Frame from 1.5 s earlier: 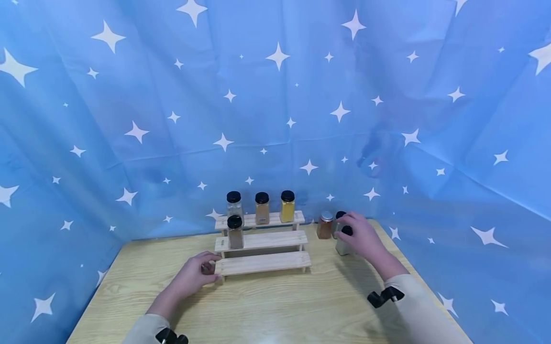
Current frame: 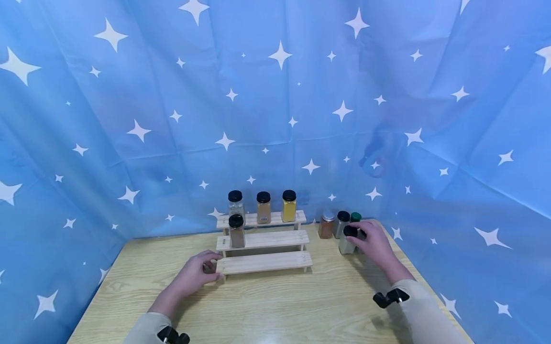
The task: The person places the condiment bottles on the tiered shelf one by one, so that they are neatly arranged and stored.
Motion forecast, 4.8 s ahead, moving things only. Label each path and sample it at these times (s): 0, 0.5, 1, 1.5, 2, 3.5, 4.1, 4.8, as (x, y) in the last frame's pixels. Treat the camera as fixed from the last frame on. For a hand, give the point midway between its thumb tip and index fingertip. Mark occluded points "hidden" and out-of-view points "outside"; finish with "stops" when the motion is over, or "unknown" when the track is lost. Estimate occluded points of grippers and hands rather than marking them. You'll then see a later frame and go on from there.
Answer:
black-lidded jar of pale cream powder: (348, 240) (342, 236) (328, 234) (306, 230) (285, 228) (265, 230) stops
right hand: (356, 231) (349, 225) (333, 224) (311, 221) (289, 219) (267, 221) (267, 220) (296, 222)

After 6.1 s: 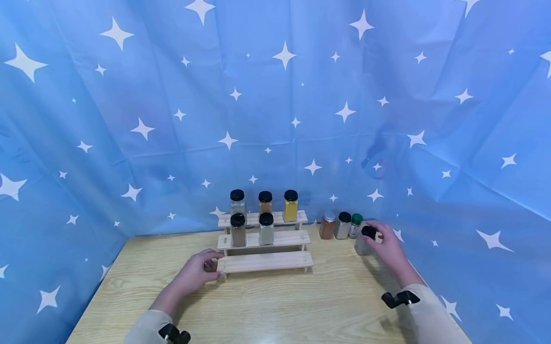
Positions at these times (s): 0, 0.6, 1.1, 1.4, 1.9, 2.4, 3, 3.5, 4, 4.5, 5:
black-lidded jar of grayish seasoning: (365, 241) (365, 241) (363, 241) (358, 240) (342, 232) (321, 227) (301, 227) (295, 228) stops
right hand: (372, 229) (373, 230) (370, 230) (364, 228) (348, 222) (325, 217) (305, 217) (298, 218) stops

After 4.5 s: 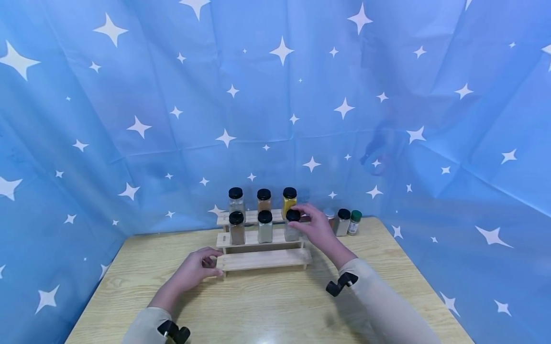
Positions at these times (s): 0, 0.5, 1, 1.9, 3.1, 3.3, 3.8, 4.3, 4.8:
silver-lidded jar of reddish-brown spice: (331, 218) (331, 218) (331, 218) (331, 218) (327, 225) (326, 224) (325, 221) (325, 229) (324, 241)
right hand: (296, 217) (296, 216) (297, 216) (335, 215) (333, 214) (333, 215) (332, 213) (333, 217) (330, 230)

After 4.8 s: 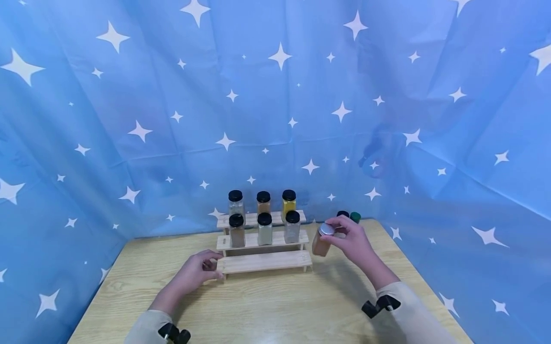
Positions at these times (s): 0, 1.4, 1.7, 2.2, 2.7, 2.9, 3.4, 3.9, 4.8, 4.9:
silver-lidded jar of reddish-brown spice: (323, 241) (274, 250) (265, 252) (250, 253) (239, 254) stops
right hand: (329, 232) (275, 243) (266, 245) (250, 247) (240, 248) (238, 250) (237, 249) (237, 248) (253, 245) (261, 242)

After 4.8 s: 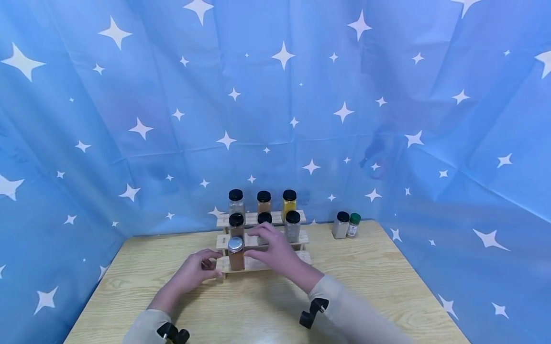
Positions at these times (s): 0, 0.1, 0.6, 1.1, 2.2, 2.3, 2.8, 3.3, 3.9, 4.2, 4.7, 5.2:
black-lidded jar of whitish seasoning: (341, 225) (341, 225) (341, 225) (341, 225) (341, 226) (341, 225) (341, 226) (339, 221) (334, 226) (329, 232) (311, 242) (290, 249)
right hand: (253, 245) (261, 241) (323, 216) (349, 213) (347, 215) (347, 215) (348, 215) (344, 211) (340, 213) (334, 220) (316, 231) (294, 238)

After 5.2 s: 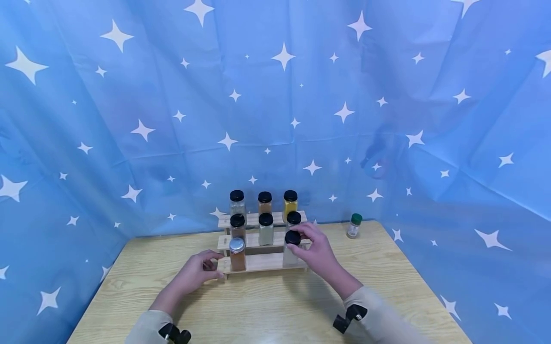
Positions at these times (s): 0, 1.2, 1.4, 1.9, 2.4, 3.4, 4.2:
black-lidded jar of whitish seasoning: (291, 249) (268, 253) stops
right hand: (295, 238) (271, 244) (270, 244) (271, 243) (270, 243) (288, 244) (358, 220)

